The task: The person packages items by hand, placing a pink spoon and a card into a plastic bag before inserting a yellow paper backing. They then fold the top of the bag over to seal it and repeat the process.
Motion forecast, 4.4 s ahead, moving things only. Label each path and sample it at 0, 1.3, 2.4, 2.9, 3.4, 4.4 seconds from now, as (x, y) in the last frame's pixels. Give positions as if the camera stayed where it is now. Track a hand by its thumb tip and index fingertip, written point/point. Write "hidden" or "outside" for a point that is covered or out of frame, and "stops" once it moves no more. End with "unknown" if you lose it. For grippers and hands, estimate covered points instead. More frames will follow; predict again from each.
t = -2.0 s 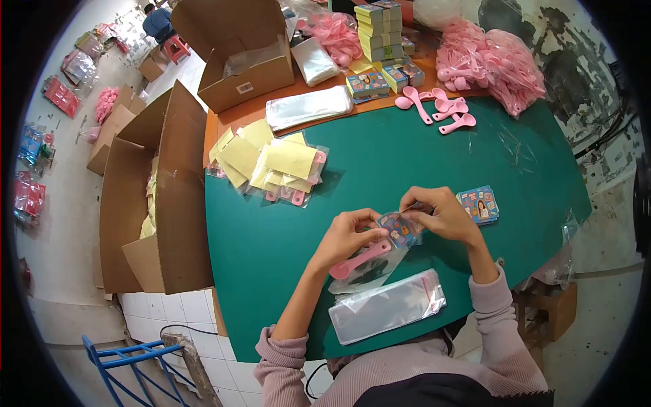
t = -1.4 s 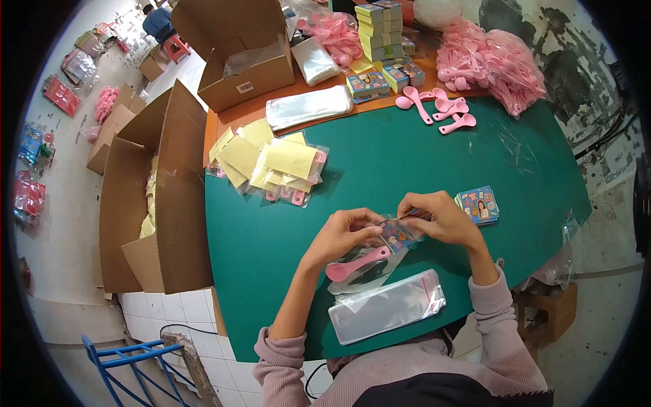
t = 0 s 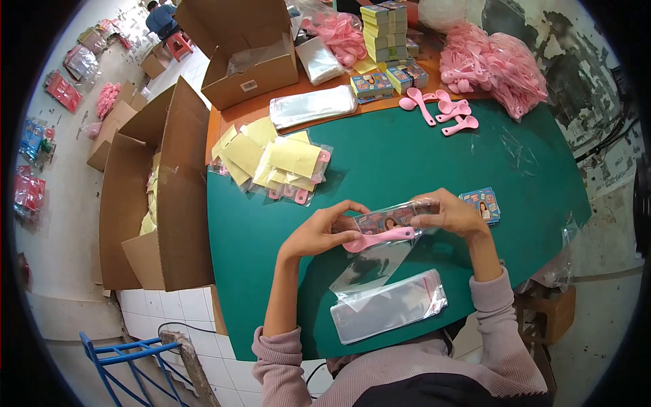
pink plastic spoon: (378, 239) (386, 196) (381, 203) (388, 199) (391, 205) hidden
picture card with yellow back: (384, 222) (374, 170) (374, 177) (377, 174) (376, 182) (292, 141)
clear plastic bag: (387, 228) (375, 184) (374, 186) (378, 182) (377, 186) (296, 146)
left hand: (361, 239)/(367, 214) (369, 215)/(360, 194) (358, 215)/(359, 191) (362, 212)/(372, 213) (373, 218)/(371, 215) (300, 176)/(288, 154)
right hand: (408, 226)/(418, 221) (388, 181)/(394, 160) (381, 250)/(384, 242) (421, 221)/(419, 174) (396, 214)/(398, 205) (414, 129)/(421, 121)

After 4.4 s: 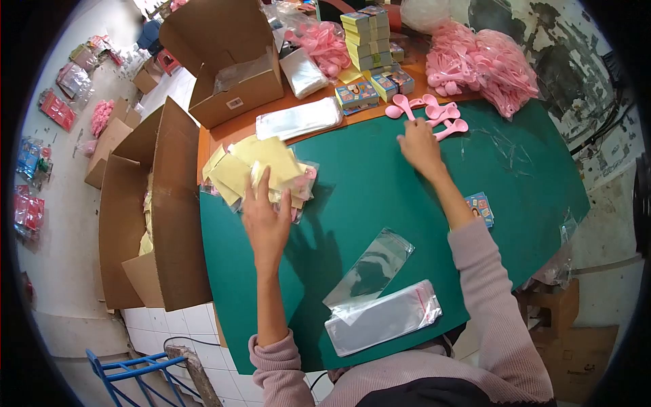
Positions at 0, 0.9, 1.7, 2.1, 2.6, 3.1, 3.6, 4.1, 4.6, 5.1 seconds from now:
clear plastic bag: (281, 165) (269, 159) stops
pink plastic spoon: (408, 111) (390, 134) (390, 199) (372, 236) (352, 270) (345, 268) (345, 277) (361, 267) (372, 216) (377, 219)
picture card with yellow back: (480, 210) (480, 210) (480, 210) (480, 210) (480, 210) (473, 213) (392, 243) (378, 251) (375, 207) (361, 194)
clear plastic bag: (369, 271) (363, 262) (347, 251) (363, 261) (360, 255) (359, 254) (363, 262) (373, 258) (382, 213) (365, 208)
left hand: (286, 195)/(273, 174) (370, 248)/(366, 234) (355, 230)/(347, 215) (366, 236)/(369, 220) (358, 226)/(376, 229) (356, 226)/(370, 228) (365, 239)/(373, 245) (362, 254)/(358, 217) (347, 225)/(333, 207) (361, 232)/(355, 215)
right hand: (401, 138)/(408, 129) (406, 140)/(411, 134) (412, 185)/(413, 173) (388, 211)/(387, 196) (415, 244)/(389, 230) (487, 202)/(493, 199) (411, 223)/(412, 216) (384, 242)/(392, 236) (391, 219)/(390, 208) (375, 208)/(374, 188)

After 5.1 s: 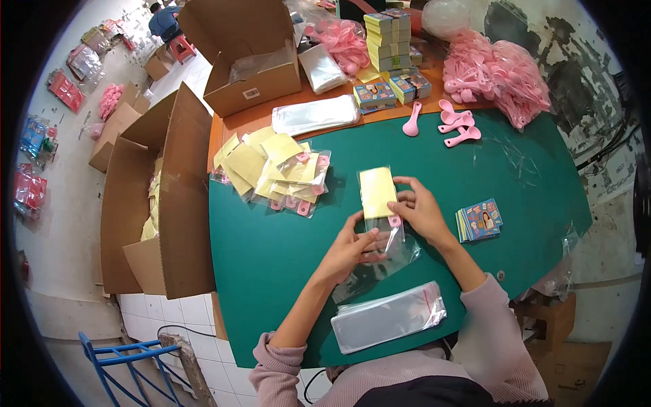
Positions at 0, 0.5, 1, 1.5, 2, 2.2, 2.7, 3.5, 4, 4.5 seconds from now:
pink plastic spoon: (394, 218) (401, 203) (401, 206) (389, 223) (385, 223) (389, 219) (400, 224) (400, 229) (341, 188) (284, 149)
picture card with yellow back: (377, 192) (383, 183) (383, 184) (381, 197) (378, 195) (380, 192) (385, 199) (386, 202) (271, 145) (260, 148)
clear plastic bag: (380, 207) (388, 197) (388, 197) (381, 206) (377, 203) (380, 200) (386, 206) (387, 207) (275, 148) (265, 150)
pink plastic spoon: (413, 120) (413, 120) (413, 120) (413, 120) (413, 120) (413, 120) (413, 120) (413, 120) (412, 120) (426, 133)
left hand: (374, 229)/(368, 213) (373, 233)/(367, 212) (373, 230)/(368, 210) (375, 235)/(359, 200) (368, 226)/(376, 224) (368, 221)/(377, 220) (378, 242)/(373, 230) (377, 236)/(370, 231) (298, 176)/(283, 155) (328, 197)/(305, 172)
right hand: (388, 207)/(388, 187) (406, 238)/(402, 227) (402, 243)/(403, 237) (385, 263)/(389, 256) (497, 158)/(499, 154) (428, 232)/(433, 193) (406, 232)/(409, 227) (404, 219)/(413, 218) (402, 117)/(405, 106) (423, 150)/(428, 133)

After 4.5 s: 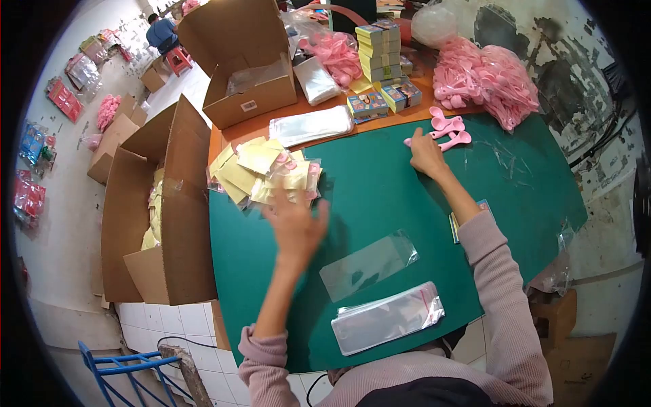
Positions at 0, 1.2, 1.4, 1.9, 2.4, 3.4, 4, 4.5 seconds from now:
pink plastic spoon: (417, 139) (388, 243) (392, 236) (354, 262) (353, 268) (357, 275) (370, 258) (366, 228)
picture card with yellow back: (483, 211) (483, 211) (483, 211) (483, 211) (471, 203) (380, 256) (364, 249) (353, 207)
clear plastic bag: (369, 266) (369, 262) (371, 256) (369, 250) (369, 255) (367, 266) (376, 251) (357, 222)
left hand: (325, 204)/(302, 180) (382, 244)/(381, 220) (372, 236)/(380, 233) (368, 228)/(378, 232) (369, 230)/(380, 237) (379, 243)/(382, 224) (353, 263)/(361, 224) (351, 217)/(353, 210)
right hand: (415, 157)/(420, 140) (397, 227)/(397, 210) (404, 219)/(408, 204) (451, 211)/(448, 198) (489, 204)/(493, 200) (392, 250)/(396, 239) (391, 244)/(394, 241) (372, 229)/(370, 190)

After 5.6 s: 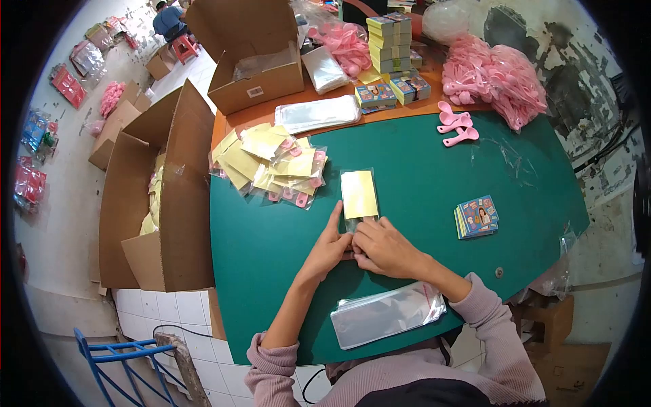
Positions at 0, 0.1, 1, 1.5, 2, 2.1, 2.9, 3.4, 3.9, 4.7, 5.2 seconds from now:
pink plastic spoon: (369, 220) (371, 222) (372, 226) (379, 228) (381, 225) (380, 225) (378, 223) (327, 195) (297, 213) stops
picture card with yellow back: (359, 194) (359, 197) (363, 198) (369, 201) (367, 200) (366, 200) (365, 198) (313, 171) (293, 185) stops
clear plastic bag: (360, 206) (360, 206) (365, 210) (370, 206) (367, 204) (367, 204) (366, 202) (314, 175) (294, 190) stops
pink plastic spoon: (461, 137) (461, 137) (461, 137) (461, 137) (461, 137) (461, 137) (461, 137) (461, 137) (427, 162) (388, 224) (357, 245)
clear plastic bag: hidden hidden hidden hidden hidden hidden hidden (390, 310) (395, 310) (367, 259) (364, 235)
left hand: (348, 232)/(336, 205) (351, 235)/(336, 203) (347, 237)/(358, 224) (365, 235)/(358, 231) (362, 233)/(355, 234) (362, 229)/(355, 230) (360, 227)/(353, 204) (307, 202)/(301, 176) (406, 286)/(402, 275) (372, 223)/(372, 212) (372, 212)/(384, 218)
right hand: (358, 255)/(362, 249) (362, 261)/(367, 255) (380, 235)/(380, 226) (386, 232)/(390, 230) (388, 219)/(395, 221) (387, 219)/(395, 220) (390, 220)/(386, 197) (429, 162)/(421, 151) (433, 169)/(425, 161) (404, 198)/(399, 193) (397, 215)/(386, 201)

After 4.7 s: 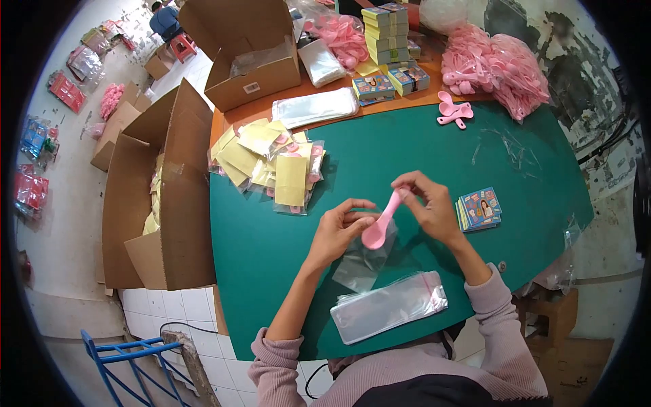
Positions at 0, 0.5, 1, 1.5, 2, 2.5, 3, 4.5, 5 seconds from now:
pink plastic spoon: (386, 218) (354, 239) (350, 233) (352, 235) (353, 240) (358, 246) (357, 248) (381, 203) (379, 202)
picture card with yellow back: (481, 208) (481, 208) (482, 207) (413, 176) (412, 188) (397, 220) (379, 240) (365, 179) (365, 180)
clear plastic bag: (365, 254) (361, 230) (366, 221) (368, 231) (372, 237) (370, 241) (371, 244) (368, 198) (366, 192)
left hand: (370, 217)/(371, 206) (370, 206)/(383, 212) (367, 200)/(377, 204) (370, 203)/(382, 208) (376, 215)/(384, 222) (378, 216)/(382, 228) (383, 221)/(388, 219) (361, 230)/(352, 207) (350, 222)/(338, 201)
right hand: (402, 191)/(397, 186) (394, 209)/(383, 194) (491, 194)/(496, 190) (430, 167)/(429, 166) (420, 179)/(419, 178) (401, 208)/(399, 205) (397, 225)/(394, 219) (382, 209)/(386, 193) (366, 243)/(366, 231)

